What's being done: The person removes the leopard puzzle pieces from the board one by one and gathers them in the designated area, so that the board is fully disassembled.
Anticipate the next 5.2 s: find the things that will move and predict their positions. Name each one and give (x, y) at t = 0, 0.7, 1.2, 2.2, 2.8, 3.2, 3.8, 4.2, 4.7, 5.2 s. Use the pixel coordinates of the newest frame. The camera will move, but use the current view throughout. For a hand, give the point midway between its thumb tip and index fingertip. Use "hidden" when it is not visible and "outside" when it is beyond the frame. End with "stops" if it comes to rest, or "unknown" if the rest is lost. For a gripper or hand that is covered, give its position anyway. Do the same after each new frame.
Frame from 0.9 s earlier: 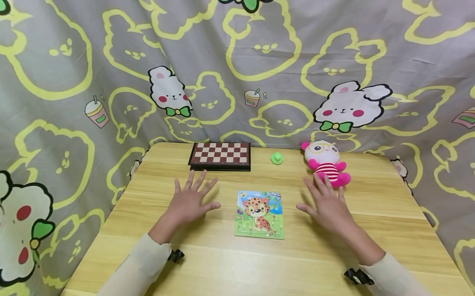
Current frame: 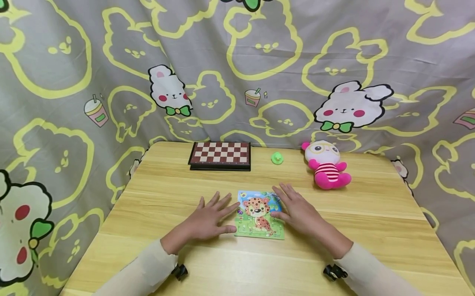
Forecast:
right hand: (273, 201) (258, 202) (250, 202) (243, 202) (244, 204) (243, 204) (244, 203) (245, 201) stops

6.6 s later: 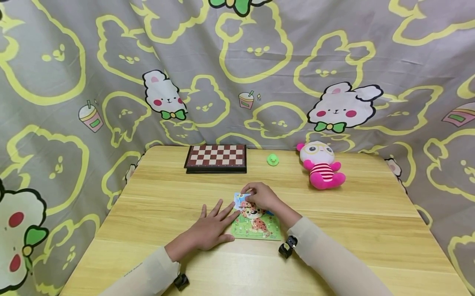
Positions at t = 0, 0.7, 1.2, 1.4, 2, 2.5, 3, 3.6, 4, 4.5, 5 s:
leopard puzzle piece with bee and ear: (243, 198) (248, 196) (256, 196) (260, 197) (276, 201) (288, 201) stops
right hand: (243, 198) (248, 195) (256, 194) (260, 195) (277, 197) (288, 196) stops

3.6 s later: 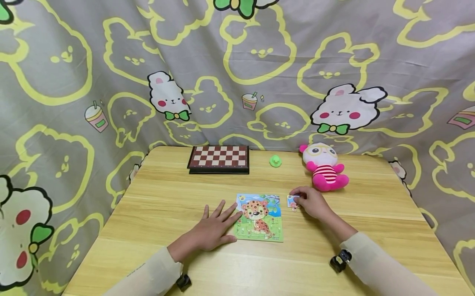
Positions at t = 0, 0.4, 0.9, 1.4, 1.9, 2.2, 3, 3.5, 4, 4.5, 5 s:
right hand: (295, 198) (294, 198) (294, 199) (294, 198) (292, 196) (286, 196) (268, 200) (258, 202) (255, 204) (252, 205) (251, 209)

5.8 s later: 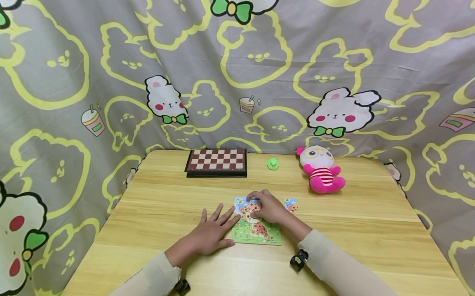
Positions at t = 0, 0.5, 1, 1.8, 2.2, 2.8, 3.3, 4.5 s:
leopard puzzle piece with spotted forehead: (255, 205) (255, 205) (255, 205) (255, 204) (255, 204) (264, 205) (281, 208) (309, 207)
right hand: (249, 208) (253, 204) (253, 203) (254, 200) (256, 199) (267, 200) (283, 204) (312, 203)

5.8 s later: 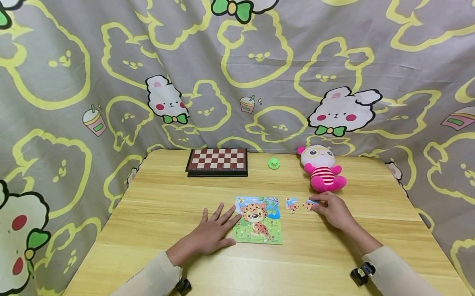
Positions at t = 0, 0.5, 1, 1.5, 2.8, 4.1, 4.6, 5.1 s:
right hand: (313, 204) (313, 204) (313, 203) (308, 204) (276, 207) (264, 214) (264, 214) (264, 207)

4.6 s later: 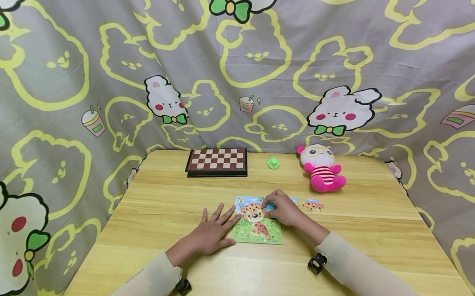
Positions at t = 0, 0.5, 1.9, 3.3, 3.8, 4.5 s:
leopard puzzle piece with blue sky and branch: (270, 206) (270, 205) (270, 202) (301, 206) (320, 206) (336, 205)
right hand: (264, 214) (263, 207) (265, 204) (297, 207) (315, 207) (334, 205)

